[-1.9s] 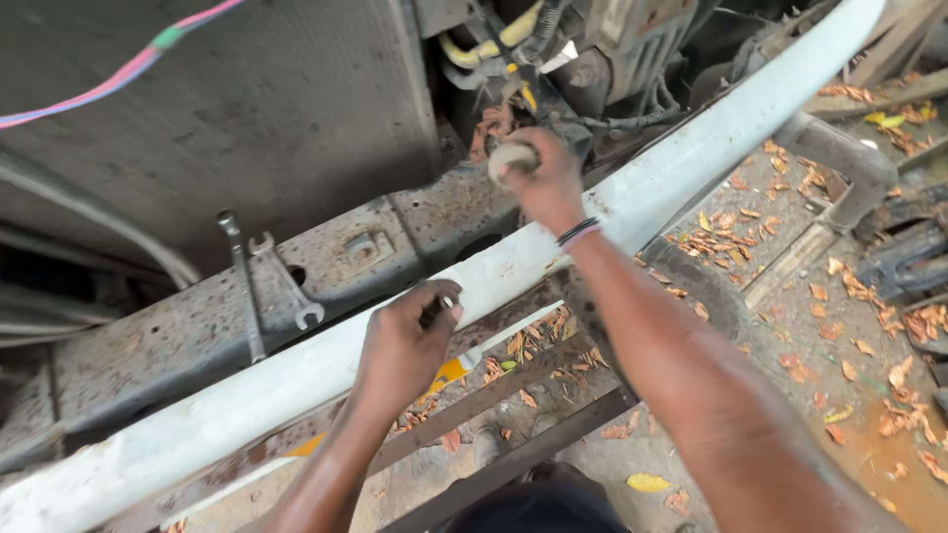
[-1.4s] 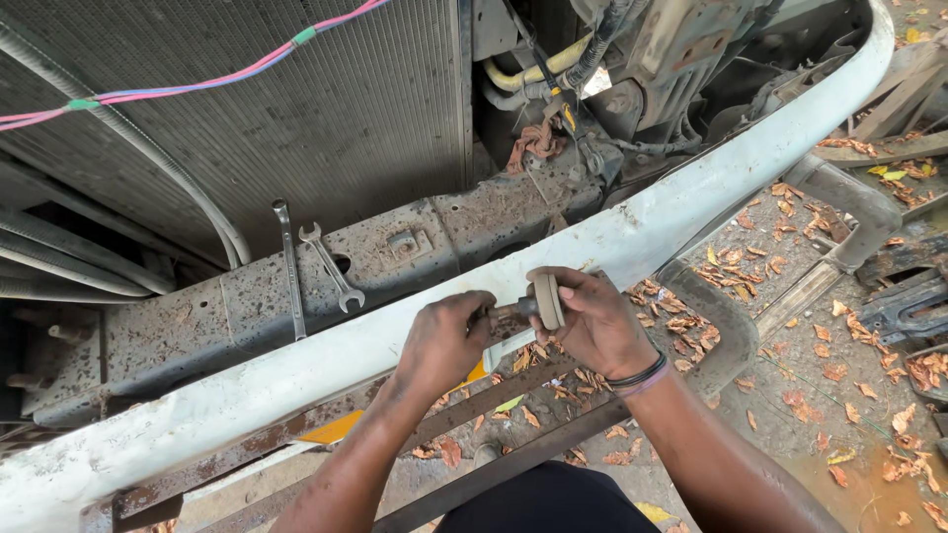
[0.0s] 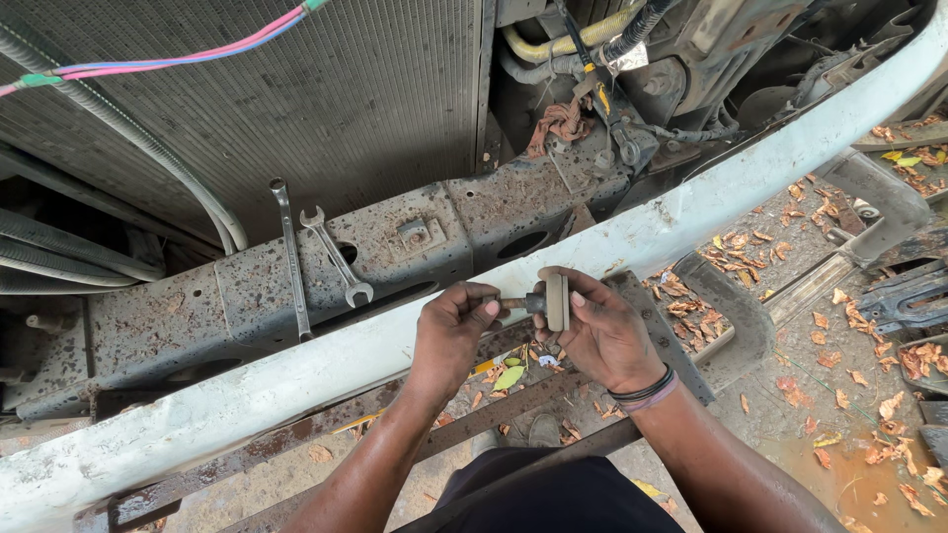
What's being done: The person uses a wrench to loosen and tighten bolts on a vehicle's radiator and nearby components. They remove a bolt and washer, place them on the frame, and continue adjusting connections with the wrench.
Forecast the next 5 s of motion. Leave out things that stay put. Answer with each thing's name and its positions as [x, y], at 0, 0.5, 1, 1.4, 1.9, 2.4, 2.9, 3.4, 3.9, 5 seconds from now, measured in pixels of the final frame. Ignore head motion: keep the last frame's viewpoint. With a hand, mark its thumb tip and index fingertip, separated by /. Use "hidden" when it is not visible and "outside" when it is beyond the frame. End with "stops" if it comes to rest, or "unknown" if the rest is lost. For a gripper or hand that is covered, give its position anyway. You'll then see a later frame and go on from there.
round pulley with threaded bolt: [551, 302] [554, 309] [562, 302] [564, 304] [561, 304] [564, 307] [566, 287] [581, 279] [586, 285] [684, 145]
left hand: [496, 306]/[498, 298] [490, 299]/[499, 314] [513, 313]/[510, 298] [505, 304]/[503, 303] [504, 294]/[502, 294] [505, 291]/[505, 303] [512, 297]/[510, 296] [521, 277]/[529, 285] [512, 278]/[520, 304] [410, 409]/[400, 402]
right hand: [580, 297]/[544, 274] [581, 310]/[550, 279] [593, 296]/[557, 276] [595, 297]/[558, 281] [594, 297]/[556, 283] [593, 298]/[556, 284] [601, 285]/[560, 260] [623, 280]/[585, 258] [636, 285]/[588, 253] [680, 160]/[688, 122]

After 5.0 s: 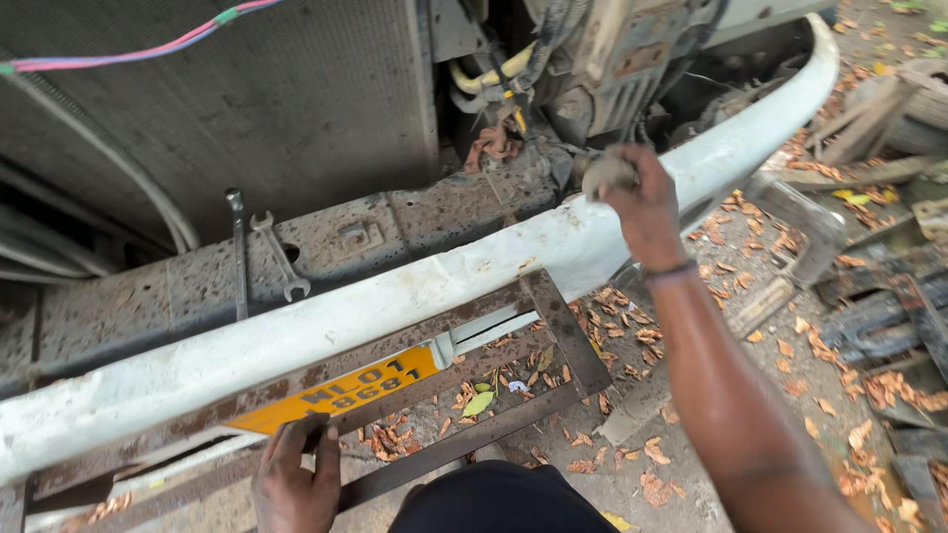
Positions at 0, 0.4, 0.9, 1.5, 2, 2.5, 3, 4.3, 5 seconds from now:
round pulley with threaded bolt: [607, 178] [561, 133] [583, 114] [583, 114] [583, 114] hidden hidden hidden hidden
long ring wrench: [240, 256] [240, 256] [240, 256] [240, 256] [240, 256] [240, 256] [257, 242] [249, 195] [52, 347]
open-end wrench: [280, 256] [280, 256] [280, 256] [280, 256] [280, 256] [280, 256] [313, 237] [253, 185] [10, 375]
left hand: [331, 430]/[322, 422] [336, 430]/[331, 420] [332, 437]/[331, 431] [305, 458]/[302, 455] [250, 444]/[249, 432] [123, 391]/[122, 382] [252, 266]/[267, 267] [244, 233]/[242, 231] [58, 333]/[78, 336]
right hand: [603, 192]/[609, 157] [570, 142]/[557, 109] [598, 152]/[612, 113] [656, 232]/[666, 229] [452, 300]/[452, 282] [300, 259]/[311, 230] [342, 252]/[355, 237] [301, 204]/[300, 197] [103, 377]/[103, 370]

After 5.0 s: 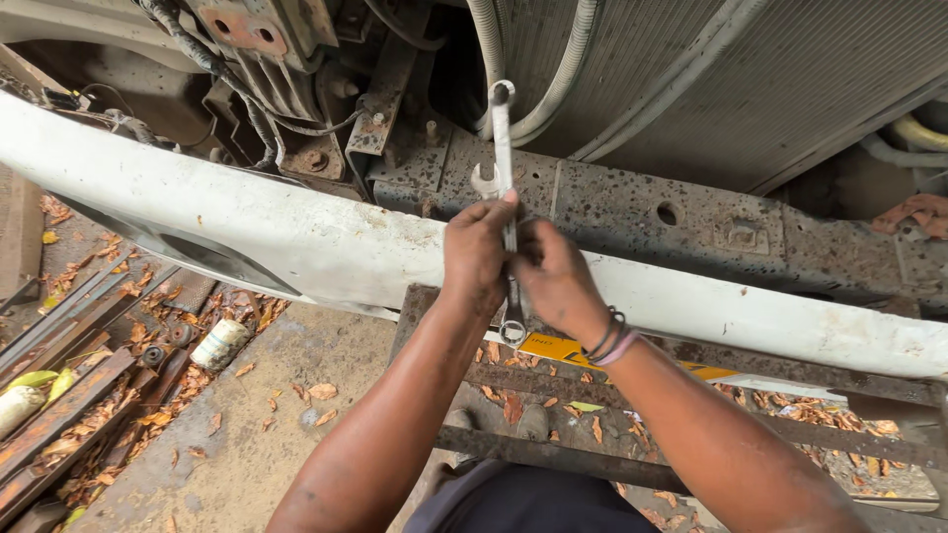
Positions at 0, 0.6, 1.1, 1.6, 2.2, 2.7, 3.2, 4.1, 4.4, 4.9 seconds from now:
long ring wrench: [507, 207] [645, 207] [544, 100] [526, 85] [507, 71] [497, 72] [488, 65] [477, 68] [499, 56] [488, 64]
open-end wrench: [496, 222] [437, 212] [470, 140] [488, 121] [476, 99] [476, 89] [471, 88] [463, 85] [454, 83] [456, 78]
left hand: [513, 197]/[520, 208] [454, 167]/[453, 168] [495, 115]/[493, 112] [511, 137]/[501, 119] [502, 126]/[489, 113] [504, 120]/[493, 110] [498, 124]/[491, 112] [489, 120]/[482, 107] [485, 114]/[478, 104] [485, 111]/[479, 101]
right hand: [518, 257]/[516, 249] [664, 243]/[671, 234] [573, 114]/[565, 109] [521, 88]/[528, 93] [510, 85]/[526, 85] [510, 103]/[516, 91] [502, 94]/[512, 82] [486, 94]/[489, 94] [505, 74]/[515, 71] [491, 82]/[505, 82]

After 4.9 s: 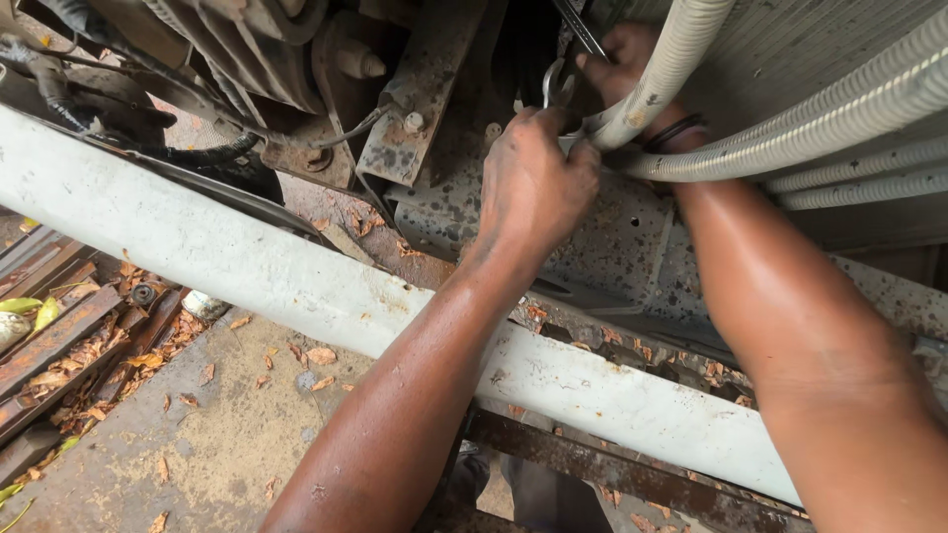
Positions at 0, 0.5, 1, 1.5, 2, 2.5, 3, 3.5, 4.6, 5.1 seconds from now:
long ring wrench: [579, 30] [568, 29] [560, 35] [555, 35] [562, 36] [558, 38] [621, 109] [784, 397] outside outside
open-end wrench: [551, 93] [598, 100] [598, 100] [594, 101] [602, 104] [536, 103] [525, 125] [511, 123] hidden hidden
left hand: [583, 144]/[572, 118] [592, 179]/[605, 126] [591, 183]/[605, 131] [586, 180]/[605, 119] [593, 182]/[609, 128] [560, 166]/[556, 124] [567, 167]/[551, 136] [559, 147]/[541, 128] [550, 133]/[552, 147] [539, 144]/[544, 151]
right hand: [578, 57]/[597, 59] [571, 64]/[584, 43] [562, 73]/[566, 65] [559, 71]/[563, 72] [560, 73]/[564, 70] [563, 87]/[561, 84] [671, 167]/[664, 166] [769, 460]/[732, 475] outside/[512, 13] outside

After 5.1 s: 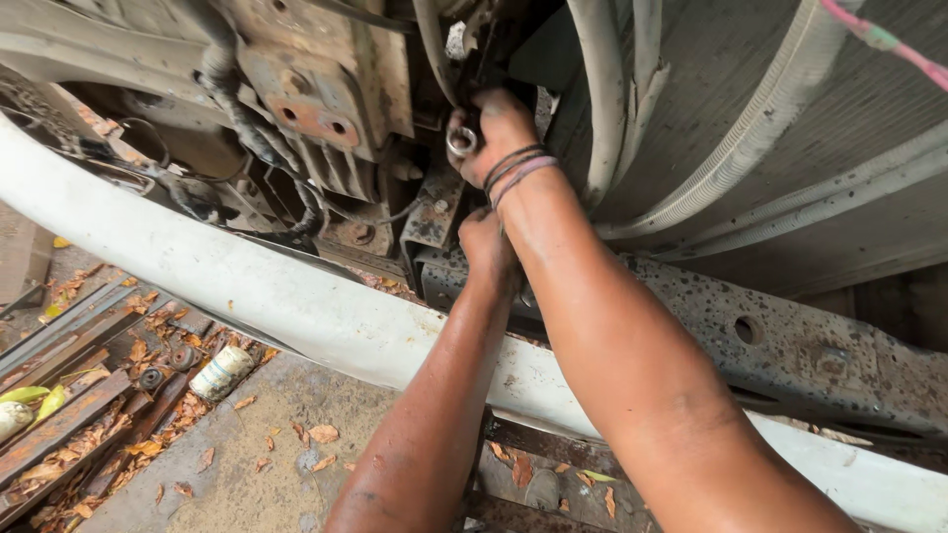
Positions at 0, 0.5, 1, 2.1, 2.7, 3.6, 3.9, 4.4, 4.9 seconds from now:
long ring wrench: [477, 81] [478, 103] [461, 113] [472, 108] [532, 128] [489, 127] [452, 144] [448, 129] [446, 138]
open-end wrench: hidden hidden hidden [499, 218] [498, 236] [490, 239] [484, 238] stops
left hand: [512, 196]/[515, 203] [495, 216]/[500, 220] [538, 265]/[522, 254] [516, 254]/[506, 244] [514, 275]/[507, 262] [517, 273]/[504, 273] [524, 273]/[507, 266] [522, 276]/[508, 269] [515, 278]/[505, 273]
right hand: [476, 91]/[468, 97] [481, 107]/[471, 115] [470, 105]/[464, 122] [464, 91]/[469, 109] [537, 107]/[518, 121] [491, 115]/[483, 121] [479, 106]/[466, 113] [475, 85]/[465, 98] [465, 101]/[456, 113]

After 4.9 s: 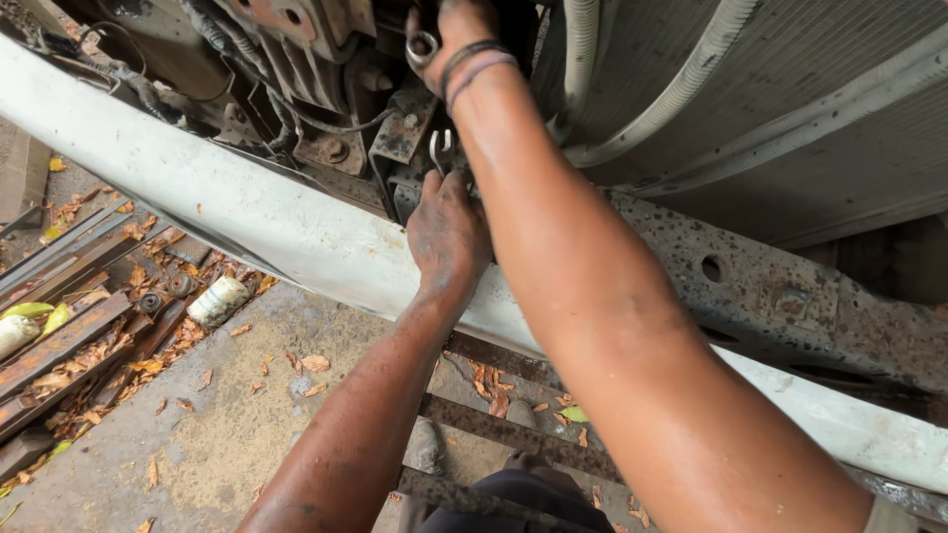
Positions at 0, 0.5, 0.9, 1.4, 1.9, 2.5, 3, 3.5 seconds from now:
long ring wrench: [424, 41] [474, 60] [480, 3] [495, 173] [737, 170] [549, 17] [553, 40] [555, 30]
open-end wrench: [440, 155] [398, 132] [462, 145] hidden hidden hidden hidden hidden
left hand: [474, 201]/[465, 196] [446, 126]/[448, 127] [473, 50]/[462, 85] [445, 23]/[434, 58] outside/[438, 13] outside/[454, 11] [465, 4]/[470, 28] [462, 27]/[473, 44]
right hand: outside/[435, 10] [478, 26]/[474, 37] [485, 27]/[481, 42] [501, 199]/[503, 210] [745, 212]/[722, 214] [571, 14]/[572, 22] [560, 23]/[553, 39] [565, 12]/[557, 15]

